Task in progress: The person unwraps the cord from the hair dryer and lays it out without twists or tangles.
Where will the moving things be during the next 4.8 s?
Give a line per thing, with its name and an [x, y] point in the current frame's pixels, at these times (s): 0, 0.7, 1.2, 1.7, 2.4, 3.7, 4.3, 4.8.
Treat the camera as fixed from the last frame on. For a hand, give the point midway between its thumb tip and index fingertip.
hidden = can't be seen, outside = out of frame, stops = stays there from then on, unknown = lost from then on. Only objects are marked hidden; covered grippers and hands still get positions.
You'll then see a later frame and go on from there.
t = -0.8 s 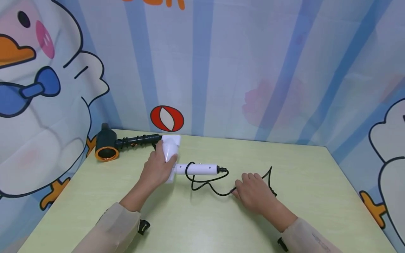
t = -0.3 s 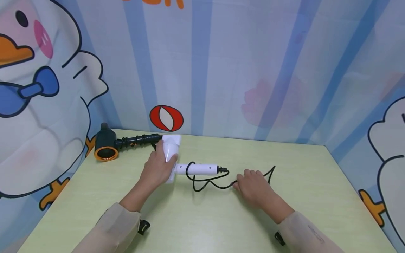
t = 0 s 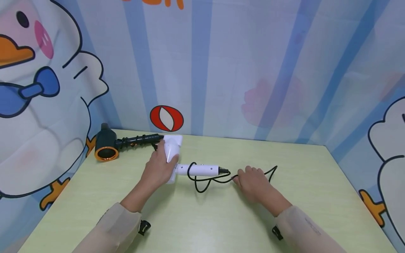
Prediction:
right hand: [236, 176] [233, 166] [234, 159] [237, 152] [237, 155] [249, 166] [262, 169] [276, 174]

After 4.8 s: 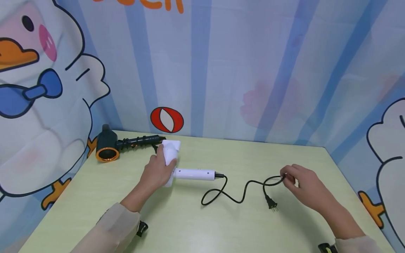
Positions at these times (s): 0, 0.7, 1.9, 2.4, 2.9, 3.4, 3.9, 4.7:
white hair dryer with black cord: [181, 174] [179, 173] [179, 177] [180, 177] [181, 178] [178, 178] [181, 177] [192, 165]
left hand: [170, 150] [168, 151] [170, 154] [170, 154] [172, 154] [169, 155] [172, 153] [184, 145]
right hand: [275, 175] [290, 182] [299, 174] [291, 188] [302, 192] [319, 191] [322, 183] [322, 168]

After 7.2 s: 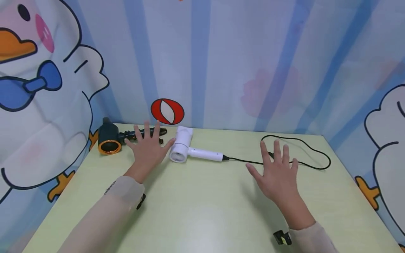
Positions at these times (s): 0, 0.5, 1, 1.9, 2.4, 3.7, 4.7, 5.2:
dark green and orange hair dryer with cord: [123, 137] [123, 137] [127, 136] [128, 153] [124, 164] [170, 180] [189, 188] [189, 187]
left hand: [169, 130] [147, 128] [129, 127] [131, 141] [127, 152] [168, 165] [183, 166] [182, 165]

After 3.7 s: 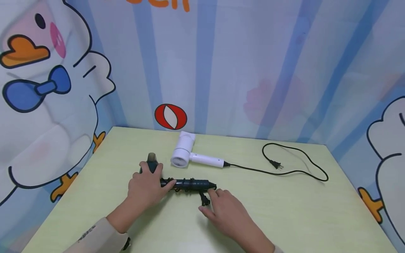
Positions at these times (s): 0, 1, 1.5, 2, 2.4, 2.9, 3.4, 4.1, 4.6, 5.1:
dark green and orange hair dryer with cord: [171, 184] [189, 192] [189, 192] [190, 190] [188, 190] [187, 189] [185, 187] [185, 188] [187, 191] [189, 190]
left hand: [170, 169] [184, 171] [183, 170] [183, 169] [182, 168] [182, 168] [180, 166] [180, 167] [184, 168] [185, 167]
right hand: [205, 194] [223, 202] [225, 202] [226, 201] [224, 202] [222, 200] [226, 199] [240, 182] [243, 175] [241, 170]

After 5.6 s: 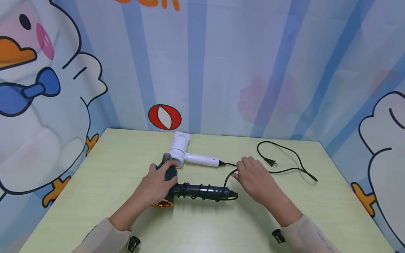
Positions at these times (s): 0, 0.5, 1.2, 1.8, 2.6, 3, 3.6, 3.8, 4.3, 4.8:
right hand: [236, 170] [235, 170] [233, 179] [233, 192] [234, 199] [238, 196] [243, 190] [243, 187] [246, 181] [246, 176]

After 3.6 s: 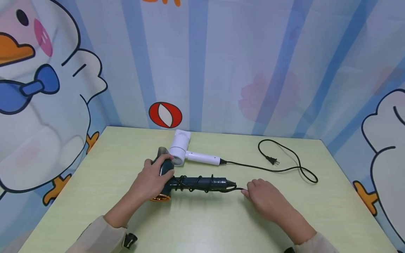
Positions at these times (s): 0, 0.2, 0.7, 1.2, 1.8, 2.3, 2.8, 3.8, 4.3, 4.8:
right hand: [244, 189] [245, 186] [247, 179] [247, 175] [249, 169] [249, 165] [251, 165] [247, 182] [243, 192] [243, 193]

